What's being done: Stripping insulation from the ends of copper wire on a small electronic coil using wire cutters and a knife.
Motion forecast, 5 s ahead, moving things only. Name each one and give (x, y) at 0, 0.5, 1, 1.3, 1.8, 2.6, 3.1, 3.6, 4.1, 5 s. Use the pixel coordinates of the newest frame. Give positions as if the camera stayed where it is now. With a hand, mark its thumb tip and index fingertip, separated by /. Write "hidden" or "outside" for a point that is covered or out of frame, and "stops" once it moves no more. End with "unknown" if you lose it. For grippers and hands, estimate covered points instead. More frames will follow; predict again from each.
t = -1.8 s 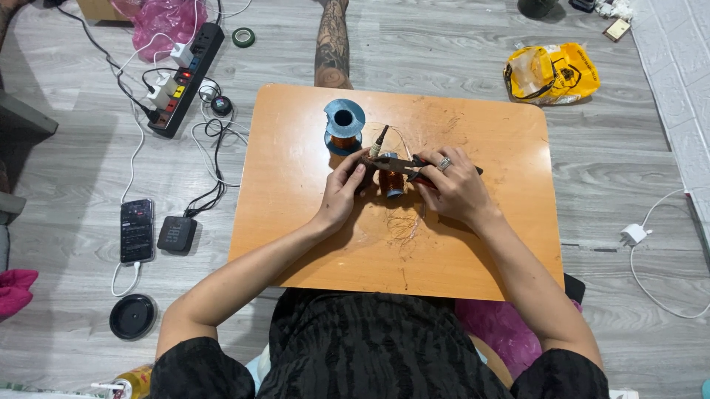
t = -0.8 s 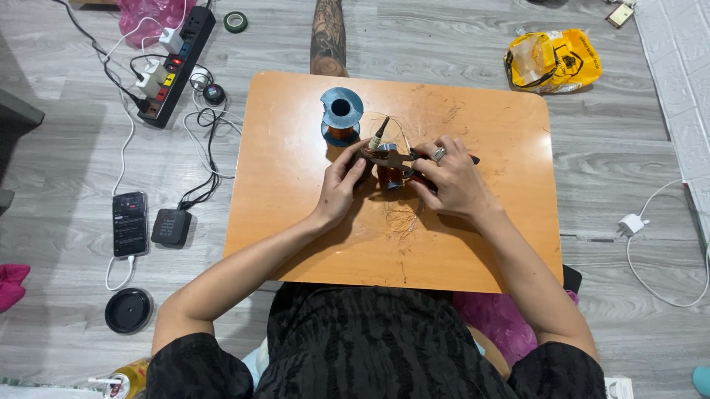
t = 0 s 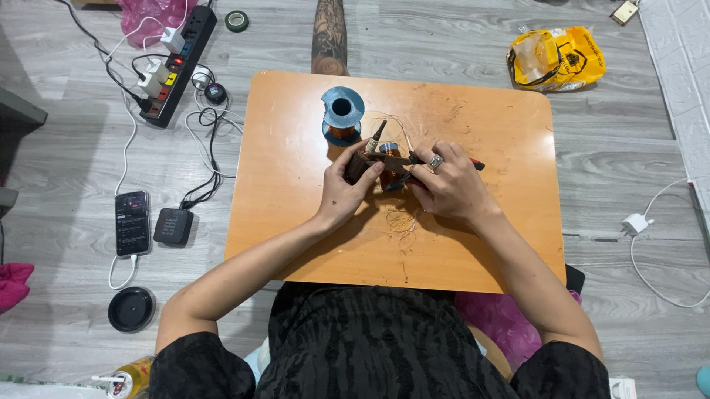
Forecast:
wire cutters with red and black handles: (415, 165) (412, 168) (410, 169) (409, 169) (406, 170) (405, 168) (418, 159) (446, 138) (441, 142) (417, 161)
left hand: (384, 167)/(373, 140) (383, 168)/(376, 145) (380, 168)/(376, 155) (378, 168)/(375, 155) (376, 169)/(374, 155) (375, 168)/(374, 153) (363, 164)/(367, 150) (357, 160)/(363, 146) (360, 161)/(364, 142) (364, 160)/(359, 127)
right hand: (408, 178)/(413, 167) (405, 181)/(413, 171) (403, 185)/(412, 174) (402, 184)/(411, 173) (401, 184)/(408, 174) (400, 182)/(406, 169) (408, 171)/(418, 162) (439, 152)/(448, 143) (435, 154)/(448, 152) (408, 171)/(420, 170)

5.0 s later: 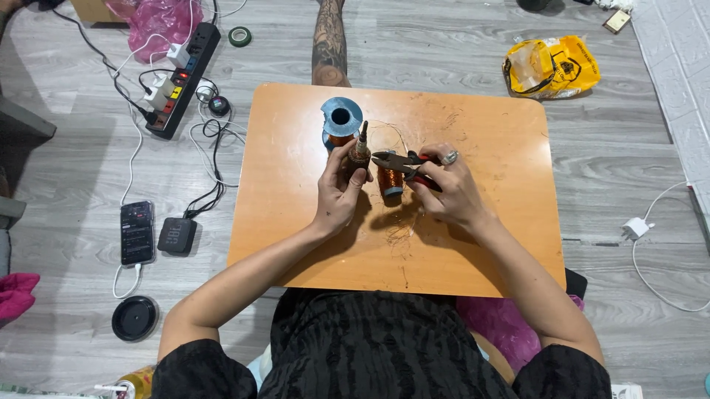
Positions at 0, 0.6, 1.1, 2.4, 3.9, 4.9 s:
wire cutters with red and black handles: (416, 168) (409, 174) (409, 174) (424, 168) (459, 137) (460, 137)
right hand: (407, 179)/(419, 177) (399, 192)/(411, 186) (399, 187)/(407, 185) (416, 180)/(419, 194) (449, 146)/(461, 144) (448, 146)/(461, 145)

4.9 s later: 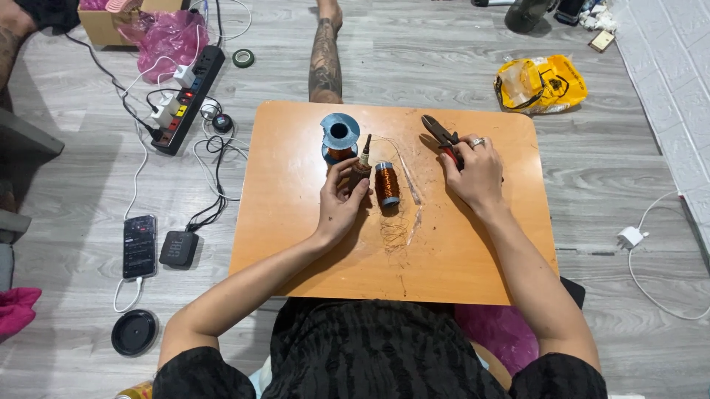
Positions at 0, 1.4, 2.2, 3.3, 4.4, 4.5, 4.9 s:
wire cutters with red and black handles: (453, 147) (411, 179) (413, 180) (413, 186) (449, 153) (449, 153) (434, 164)
brown motor armature with shaft: (359, 174) (360, 175) (361, 174) (365, 182) (365, 192) (365, 192) (356, 176)
left hand: (367, 180)/(358, 158) (376, 183)/(365, 156) (373, 181)/(365, 154) (361, 177)/(372, 162) (364, 182)/(373, 176) (362, 183)/(373, 175) (351, 175)/(357, 158)
right hand: (442, 156)/(454, 154) (408, 190)/(416, 186) (411, 189)/(419, 184) (407, 197)/(414, 196) (441, 159)/(455, 160) (441, 159)/(455, 160) (426, 166)/(437, 171)

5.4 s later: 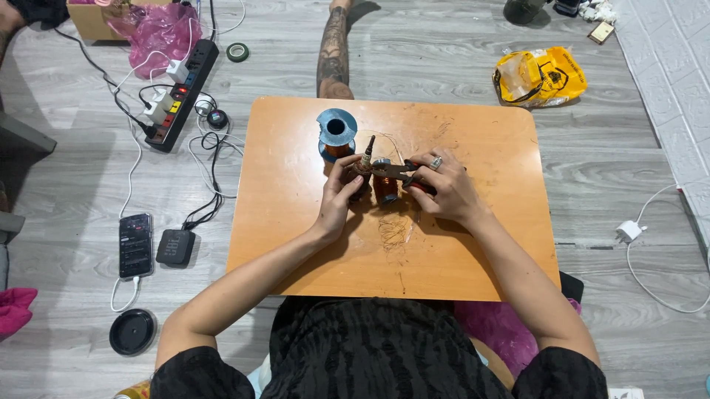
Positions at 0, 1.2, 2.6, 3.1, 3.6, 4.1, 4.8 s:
wire cutters with red and black handles: (412, 175) (420, 175) (427, 170) (413, 179) (407, 179) stops
left hand: (363, 180)/(364, 159) (371, 178)/(363, 153) (361, 170)/(367, 150) (366, 180)/(351, 156) (364, 177)/(350, 153) (367, 179)/(351, 161) (357, 174)/(347, 160)

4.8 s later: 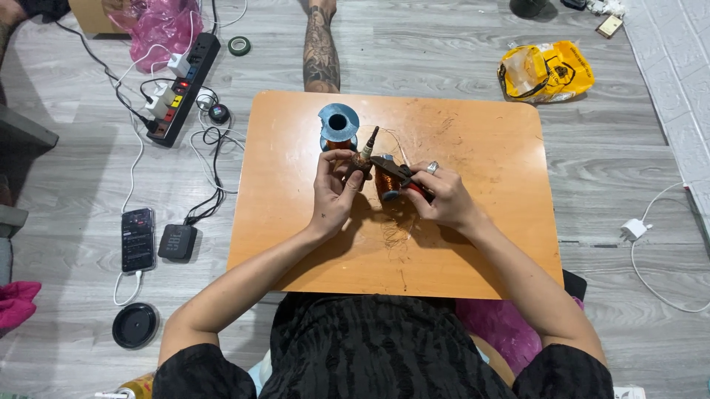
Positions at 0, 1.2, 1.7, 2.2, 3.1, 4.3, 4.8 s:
wire cutters with red and black handles: (408, 180) (406, 178) (427, 162) (427, 161) (468, 139) (476, 148) (476, 148)
brown motor armature with shaft: (359, 166) (355, 166) (358, 161) (353, 160) (323, 85) (335, 114) (335, 114)
small gray spool of copper wire: (387, 181) (387, 181) (387, 181) (387, 181) (387, 181) (388, 167) (379, 164)
left hand: (359, 169)/(349, 155) (359, 169)/(344, 156) (351, 161)/(351, 135) (343, 162)/(356, 144) (337, 102)/(323, 68) (391, 179)/(376, 155) (371, 162)/(385, 156)
right hand: (406, 188)/(414, 188) (403, 186)/(412, 185) (415, 168)/(421, 174) (416, 165)/(423, 174) (460, 145)/(469, 149) (427, 151)/(436, 157) (442, 148)/(445, 127)

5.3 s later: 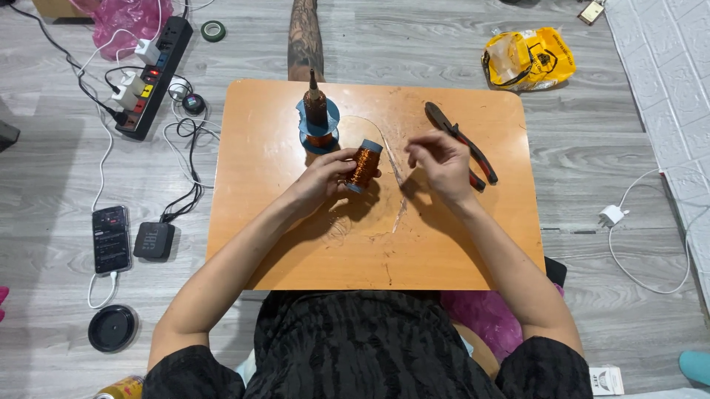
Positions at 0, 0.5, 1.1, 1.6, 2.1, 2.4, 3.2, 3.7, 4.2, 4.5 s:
small gray spool of copper wire: (364, 166) (354, 163) (359, 169) (360, 164) (353, 152) (350, 150) (362, 161) (368, 166) stops
left hand: (357, 162)/(368, 154) (355, 157)/(365, 150) (361, 164)/(369, 153) (356, 156)/(371, 145) (345, 147)/(355, 120) (342, 146)/(350, 122) (357, 157)/(368, 136) (370, 173)/(381, 145) (369, 172)/(377, 147) (372, 175)/(383, 151)
right hand: (410, 147)/(413, 139) (513, 105)/(520, 102) (539, 117)/(563, 100) (463, 133)/(454, 119) (372, 206)/(375, 151) (428, 159)/(410, 149) (493, 128)/(474, 137) (387, 184)/(387, 172) (393, 172)/(389, 166) (418, 155)/(405, 159)

